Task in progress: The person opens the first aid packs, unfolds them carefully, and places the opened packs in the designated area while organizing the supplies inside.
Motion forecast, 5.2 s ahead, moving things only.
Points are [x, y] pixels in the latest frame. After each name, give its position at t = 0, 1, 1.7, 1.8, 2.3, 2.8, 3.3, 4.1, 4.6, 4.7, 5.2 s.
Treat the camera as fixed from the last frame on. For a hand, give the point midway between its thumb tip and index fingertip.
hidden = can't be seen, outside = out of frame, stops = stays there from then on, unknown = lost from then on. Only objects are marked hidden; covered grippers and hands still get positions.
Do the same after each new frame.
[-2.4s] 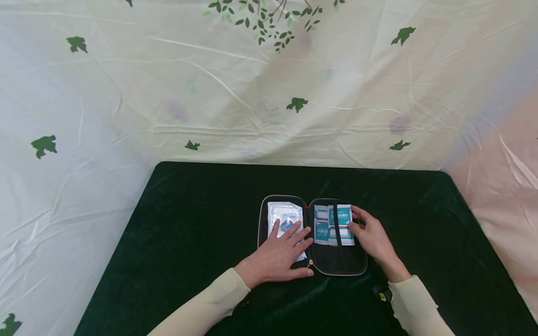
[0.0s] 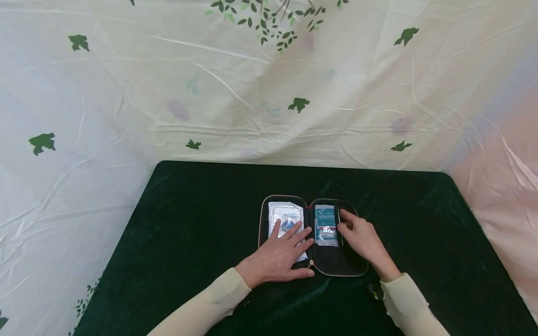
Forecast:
small white square wipe packet: [303, 256] [303, 256] [303, 256] [303, 256] [303, 256] [292, 255] [293, 256] [310, 249] [327, 245] [330, 245] [346, 244]
right hand: [340, 216] [340, 217] [321, 228] [318, 231] [306, 240] [301, 243] [299, 244] [318, 238] [335, 236] [338, 236] [352, 236]

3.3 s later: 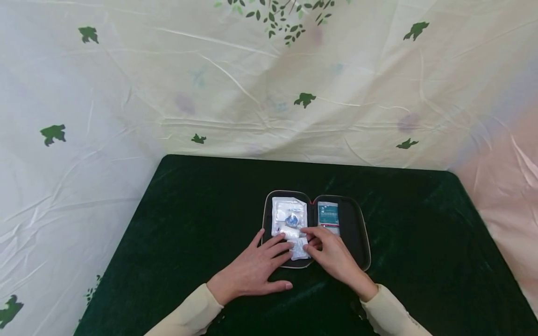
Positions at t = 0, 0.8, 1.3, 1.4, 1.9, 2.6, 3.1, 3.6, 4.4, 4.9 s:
small white square wipe packet: [299, 248] [316, 242] [333, 239] [336, 239] [350, 239] [359, 241] [359, 245] [356, 249] [349, 253] [342, 253]
left hand: [294, 269] [300, 261] [310, 264] [312, 264] unknown
right hand: [303, 239] [322, 234] [339, 232] [342, 232] [356, 231] [365, 234] [366, 238] [362, 242] [354, 246] [349, 244]

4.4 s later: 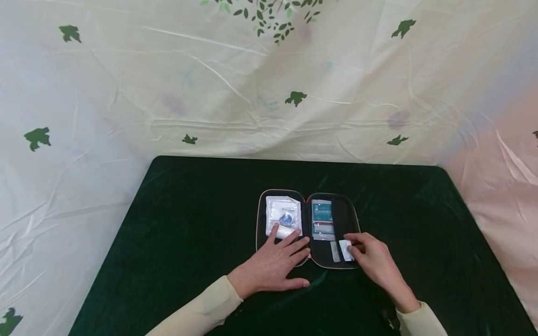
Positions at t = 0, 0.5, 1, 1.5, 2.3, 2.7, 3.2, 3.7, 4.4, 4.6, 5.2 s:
small white square wipe packet: [343, 250] [336, 251] [332, 251] [330, 252] stops
right hand: [347, 243] [343, 242] [341, 241] [339, 240] [340, 237] [333, 230] [312, 229] [293, 231] [284, 233] [285, 232] [287, 226]

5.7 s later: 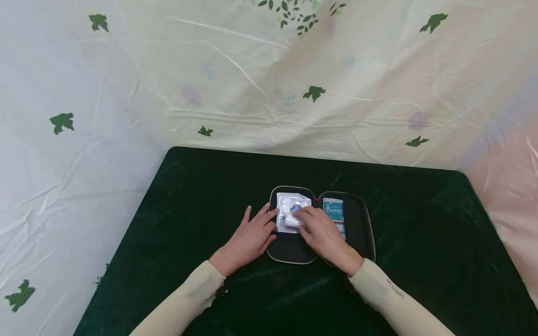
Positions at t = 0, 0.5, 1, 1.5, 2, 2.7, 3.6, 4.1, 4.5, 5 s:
large white dressing packet: [293, 210] [292, 210] [291, 212] [289, 213] [290, 212] [290, 213] [320, 195] [333, 210] stops
blue tape roll in clear wrapper: [296, 209] [292, 208] [290, 211] [289, 214] [289, 209] [290, 211] [324, 189] [335, 204] [335, 205] [338, 210]
left hand: [278, 235] [279, 231] [279, 229] [278, 230] [287, 228] [286, 233] [292, 232] [296, 236] stops
right hand: [295, 222] [292, 222] [290, 226] [289, 228] [293, 221] [292, 199] [329, 182] [338, 196] [337, 196] [313, 225]

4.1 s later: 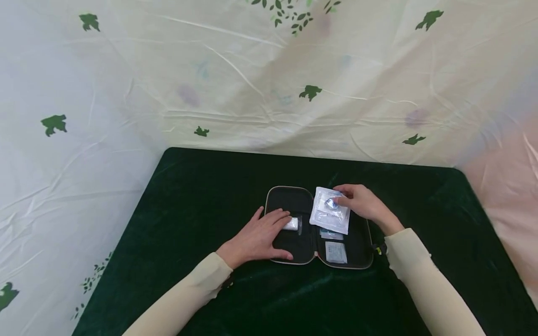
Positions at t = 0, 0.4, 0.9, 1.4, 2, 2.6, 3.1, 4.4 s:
wrapped white gauze roll: [290, 224] [290, 224] [291, 224] [290, 226] [290, 228] [290, 229] [288, 233] [282, 245]
right hand: [335, 195] [334, 195] [310, 225] [300, 240] [300, 237] stops

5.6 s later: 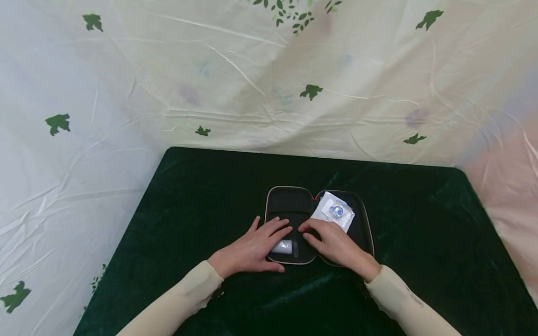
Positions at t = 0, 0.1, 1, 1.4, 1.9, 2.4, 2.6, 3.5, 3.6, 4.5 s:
blue tape roll in clear wrapper: [337, 212] [337, 212] [338, 210] [338, 210] [341, 208] [337, 205] [326, 209] [300, 218] [299, 219] [299, 226]
left hand: [289, 247] [290, 247] [293, 237] [293, 237] [290, 244] unknown
right hand: [301, 233] [303, 232] [341, 206] [340, 207] [341, 206] [335, 203] [322, 207] [297, 215] [296, 216] [300, 223]

